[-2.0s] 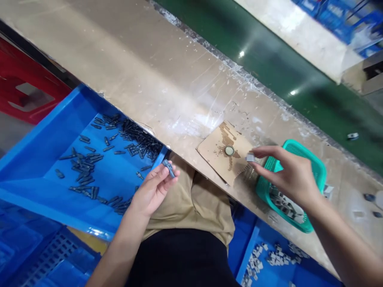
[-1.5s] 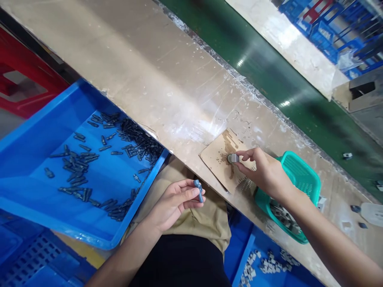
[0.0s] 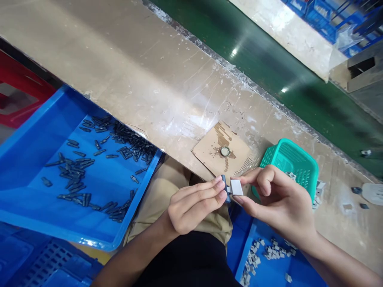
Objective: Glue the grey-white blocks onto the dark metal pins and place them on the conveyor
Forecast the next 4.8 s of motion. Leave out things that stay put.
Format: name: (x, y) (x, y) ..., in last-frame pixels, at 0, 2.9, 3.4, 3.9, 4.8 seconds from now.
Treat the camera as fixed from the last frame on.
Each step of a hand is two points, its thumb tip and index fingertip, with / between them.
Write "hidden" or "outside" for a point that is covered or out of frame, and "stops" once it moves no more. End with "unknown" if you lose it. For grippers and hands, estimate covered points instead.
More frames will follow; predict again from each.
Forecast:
grey-white block: (236, 187) (353, 113) stops
grey-white block: hidden hidden (292, 164) (282, 157) (226, 151)
right hand: (237, 197)/(267, 199) (297, 171)/(282, 169) (289, 169)/(287, 162) (275, 162)/(276, 157) (231, 155)/(229, 144)

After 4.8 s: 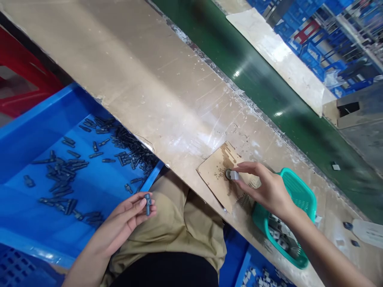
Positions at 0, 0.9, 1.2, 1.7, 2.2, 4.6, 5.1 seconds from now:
grey-white block: (234, 175) (268, 179) (292, 204) (276, 215) (301, 245) outside outside
dark metal pin: (148, 204) (195, 207) (239, 206) (245, 212) (254, 231) outside outside
left hand: (150, 201)/(151, 195) (198, 204)/(198, 202) (243, 203)/(245, 205) (257, 210)/(261, 212) (256, 234)/(262, 235) unknown
right hand: (239, 180)/(238, 169) (270, 186)/(290, 176) (293, 212)/(320, 201) (285, 225)/(327, 235) (314, 256)/(358, 265) (333, 144)/(352, 149) (294, 211)/(292, 206)

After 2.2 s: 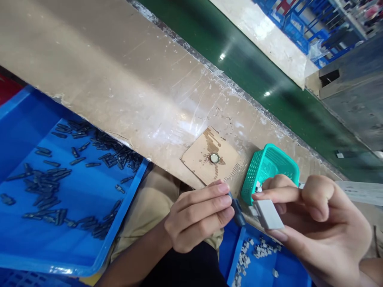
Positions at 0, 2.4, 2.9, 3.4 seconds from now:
grey-white block: (268, 214) (361, 121) stops
dark metal pin: (236, 209) (361, 118) stops
right hand: (276, 223)/(316, 223) (309, 115)/(325, 117) (277, 184)/(275, 180) (275, 175)/(268, 172)

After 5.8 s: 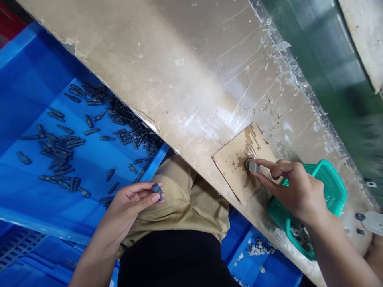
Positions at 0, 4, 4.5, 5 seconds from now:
grey-white block: (254, 167) outside stops
right hand: (259, 174)/(275, 182) (353, 189)/(350, 184) (302, 196)/(294, 189) (327, 194)/(331, 185)

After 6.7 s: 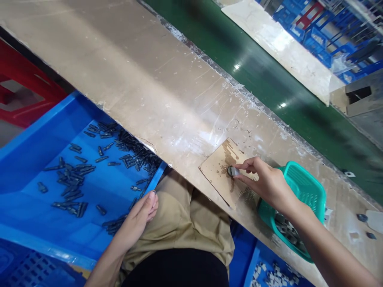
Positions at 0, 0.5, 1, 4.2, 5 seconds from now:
grey-white block: (235, 171) (241, 169) (280, 190) (356, 156) (356, 156)
dark metal pin: (164, 199) (192, 202) (234, 192) (353, 155) (353, 155)
grey-white block: hidden hidden hidden (303, 184) (238, 171)
left hand: (156, 193)/(155, 210) (197, 202)/(197, 202) (241, 202)/(247, 202) unknown
right hand: (237, 175)/(242, 171) (243, 175)/(254, 169) (282, 199)/(316, 197) (304, 188)/(297, 179) (243, 175)/(245, 169)

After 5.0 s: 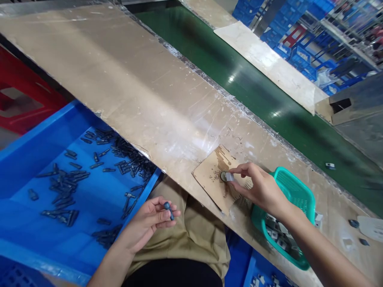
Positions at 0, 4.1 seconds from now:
grey-white block: (229, 176) (359, 160)
dark metal pin: (169, 210) (354, 160)
left hand: (172, 212)/(168, 207) (136, 200)/(129, 197)
right hand: (233, 180)/(235, 175) (297, 214)/(283, 204)

